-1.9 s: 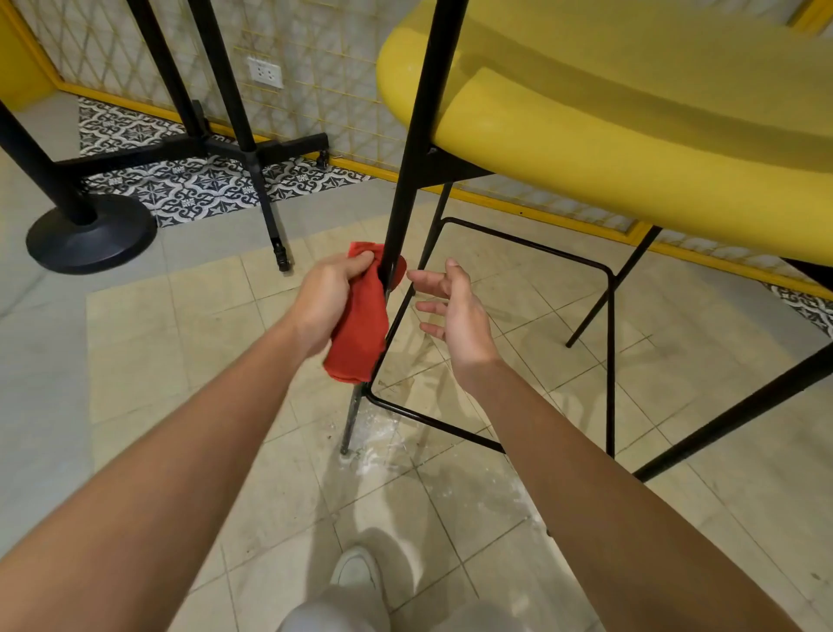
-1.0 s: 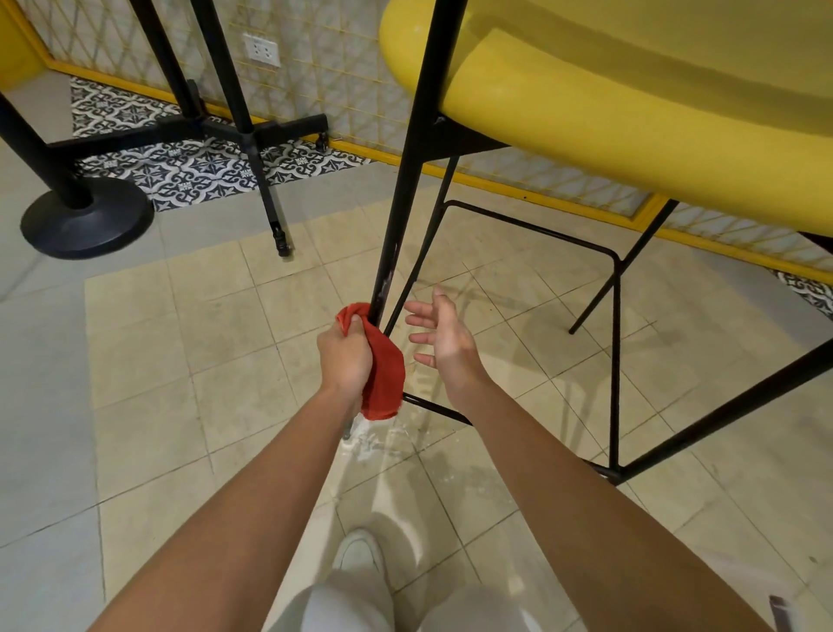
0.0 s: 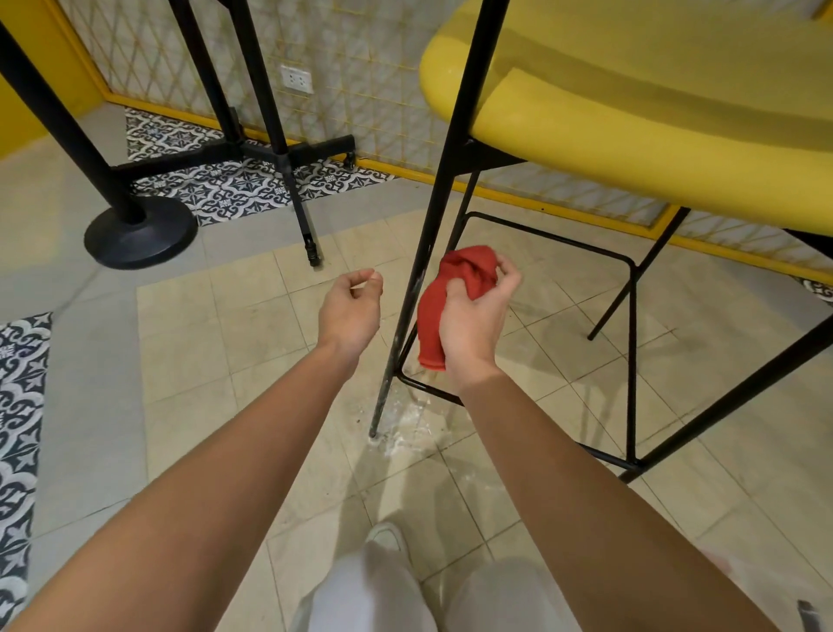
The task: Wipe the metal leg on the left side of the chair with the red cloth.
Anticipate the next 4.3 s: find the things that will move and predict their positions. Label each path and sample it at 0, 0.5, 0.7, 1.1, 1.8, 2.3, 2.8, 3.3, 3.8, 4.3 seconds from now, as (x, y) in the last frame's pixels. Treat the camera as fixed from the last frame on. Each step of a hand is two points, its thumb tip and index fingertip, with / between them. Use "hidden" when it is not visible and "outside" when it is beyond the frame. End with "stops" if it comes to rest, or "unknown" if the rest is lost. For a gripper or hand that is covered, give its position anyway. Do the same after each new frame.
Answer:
red cloth: (446, 300) (401, 321) (401, 310) (413, 316) (411, 351) (407, 358) (392, 378) (390, 384) (386, 382) (401, 358)
left hand: (374, 270)/(374, 271) (373, 248)/(384, 249) (380, 248)/(396, 250) (367, 264)/(386, 269) (368, 281)/(385, 286) (368, 292)/(384, 296) (359, 301)/(374, 305) (364, 313)/(379, 316) (365, 329)/(380, 333) (365, 317)/(378, 323)
right hand: (455, 280)/(488, 250) (410, 287)/(425, 266) (428, 264)/(423, 256) (434, 264)/(441, 270) (418, 296)/(417, 296) (422, 310)/(415, 296) (410, 337)/(410, 321) (406, 356)/(406, 336) (402, 356)/(405, 336) (414, 326)/(415, 306)

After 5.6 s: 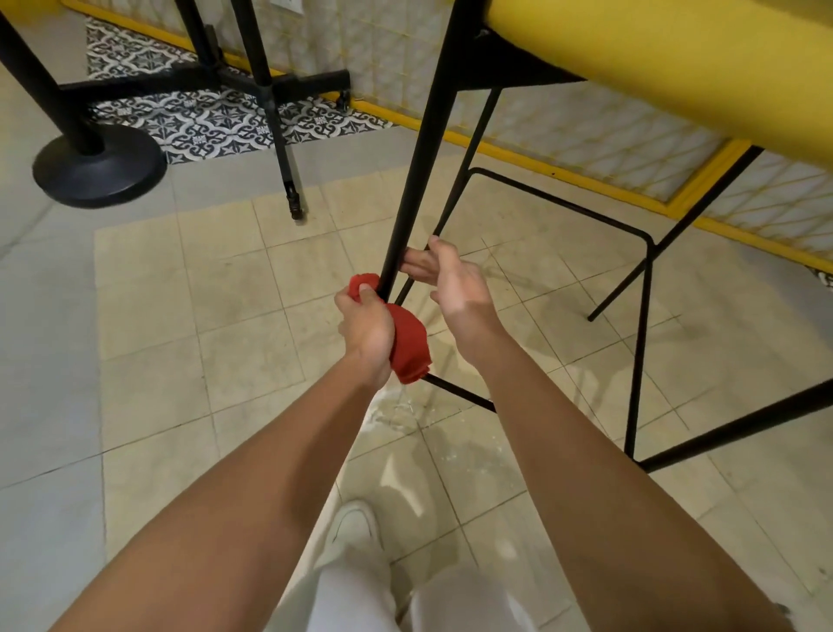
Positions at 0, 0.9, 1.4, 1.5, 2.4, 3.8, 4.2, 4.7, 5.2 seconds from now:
red cloth: (401, 336) (363, 347) (359, 343) (361, 333) (348, 357) (381, 341) (408, 288) (399, 315) (398, 335)
left hand: (359, 284)/(360, 284) (373, 277)/(390, 300) (380, 278)/(400, 305) (380, 267)/(405, 289) (371, 309)/(376, 334) (358, 275)/(375, 289) (365, 212)/(385, 226) (374, 234)/(377, 249) (349, 247)/(388, 280)
right hand: (429, 240)/(390, 253) (449, 261)/(411, 254) (419, 273)/(380, 284) (426, 271)/(384, 279) (422, 301)/(384, 315) (426, 290)/(385, 298) (438, 272)/(396, 292) (411, 258)/(395, 268) (403, 301)/(430, 282)

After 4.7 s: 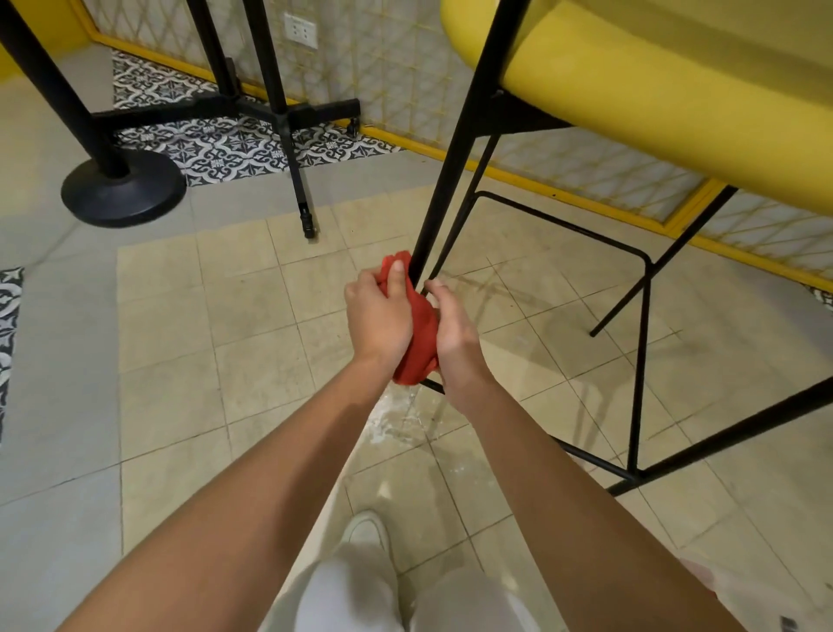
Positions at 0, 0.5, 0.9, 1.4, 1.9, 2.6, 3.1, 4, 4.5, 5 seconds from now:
red cloth: (416, 328) (417, 347) (399, 317) (384, 354) (386, 381) (380, 387) (341, 405) (373, 384) (362, 381) (384, 385)
left hand: (395, 255)/(396, 269) (374, 267)/(407, 296) (343, 264)/(365, 267) (367, 305)/(374, 308) (357, 319)/(366, 318) (366, 351)/(364, 353) (330, 362)/(326, 364) (373, 339)/(384, 355) (382, 339)/(395, 355) (362, 348)/(374, 350)
right hand: (429, 277)/(413, 286) (421, 316)/(446, 298) (420, 284)/(440, 262) (397, 328)/(413, 300) (384, 357)/(392, 333) (381, 358)/(400, 355) (386, 350)/(382, 351) (402, 348)/(384, 350) (405, 345)/(388, 354) (405, 341)/(386, 350)

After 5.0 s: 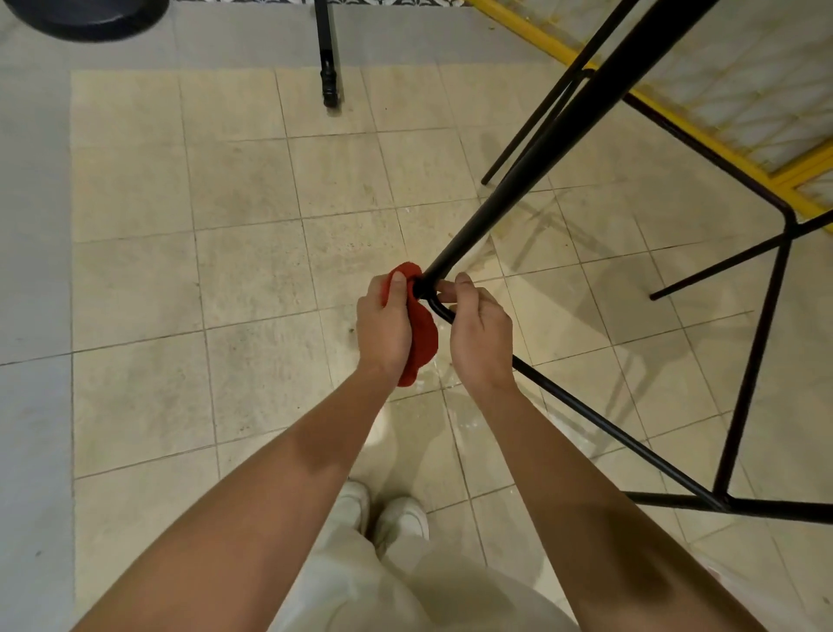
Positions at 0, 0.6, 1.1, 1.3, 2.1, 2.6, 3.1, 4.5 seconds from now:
red cloth: (416, 328) (436, 345) (417, 360) (385, 337) (403, 320) (387, 340) (384, 333) (388, 347)
left hand: (395, 272)/(408, 276) (426, 313)/(452, 311) (410, 325)/(438, 327) (371, 293)/(395, 303) (393, 273)/(408, 287) (380, 293)/(395, 304) (382, 289)/(394, 304) (386, 298)/(386, 313)
right hand: (463, 275)/(430, 282) (459, 274)/(429, 289) (463, 279)/(431, 284) (464, 278)/(431, 286) (419, 325)/(414, 333) (400, 324)/(417, 314) (401, 316)/(414, 303) (423, 318)/(403, 326)

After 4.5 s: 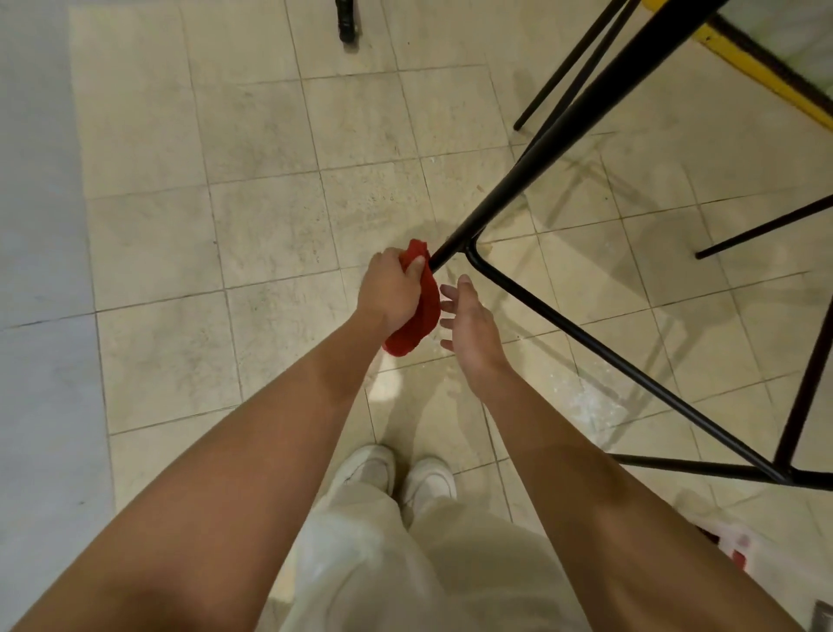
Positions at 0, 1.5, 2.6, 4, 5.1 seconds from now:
red cloth: (419, 306) (397, 317) (391, 330) (400, 298) (390, 320)
left hand: (417, 252)/(416, 270) (393, 268)/(400, 259) (387, 291)/(388, 279) (402, 259)/(418, 262) (388, 283)/(397, 295)
right hand: (459, 274)/(435, 284) (413, 281)/(421, 268) (400, 293)/(407, 283) (436, 287)/(419, 274) (422, 293)/(397, 295)

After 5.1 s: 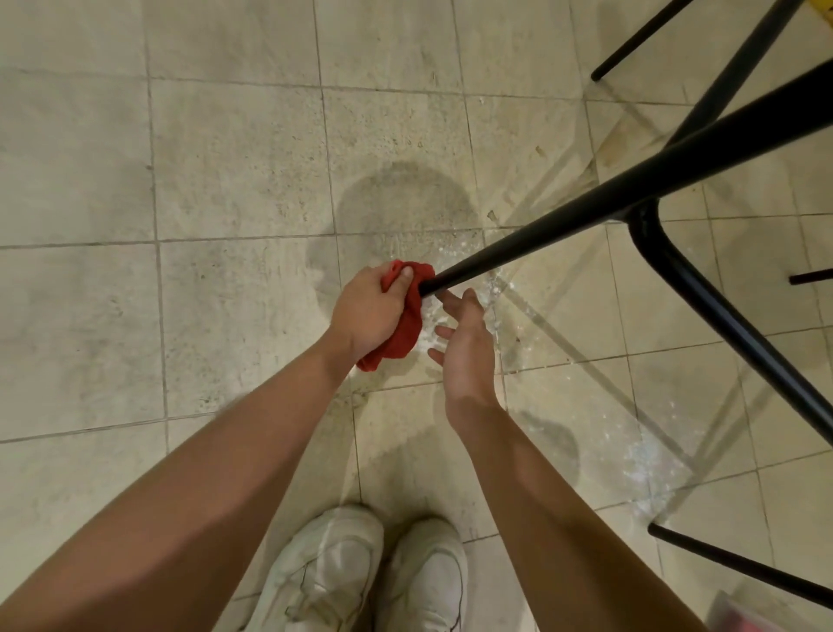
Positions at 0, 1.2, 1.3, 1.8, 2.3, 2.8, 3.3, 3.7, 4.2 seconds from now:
red cloth: (404, 319) (407, 362) (418, 357) (411, 333) (383, 345) (377, 375) (421, 345) (415, 337) (400, 319)
left hand: (408, 263)/(418, 284) (414, 303)/(415, 323) (396, 289)/(433, 339) (402, 261)/(433, 263) (360, 271)/(370, 273) (399, 313)/(399, 305) (394, 293)/(397, 295) (393, 283)/(402, 281) (424, 258)/(442, 280)
right hand: (464, 288)/(426, 285) (414, 318)/(416, 307) (411, 324)/(435, 306) (433, 295)/(438, 277) (400, 302)/(408, 298) (388, 332)/(379, 315) (479, 294)/(431, 286) (477, 292)/(425, 289) (492, 294)/(442, 283)

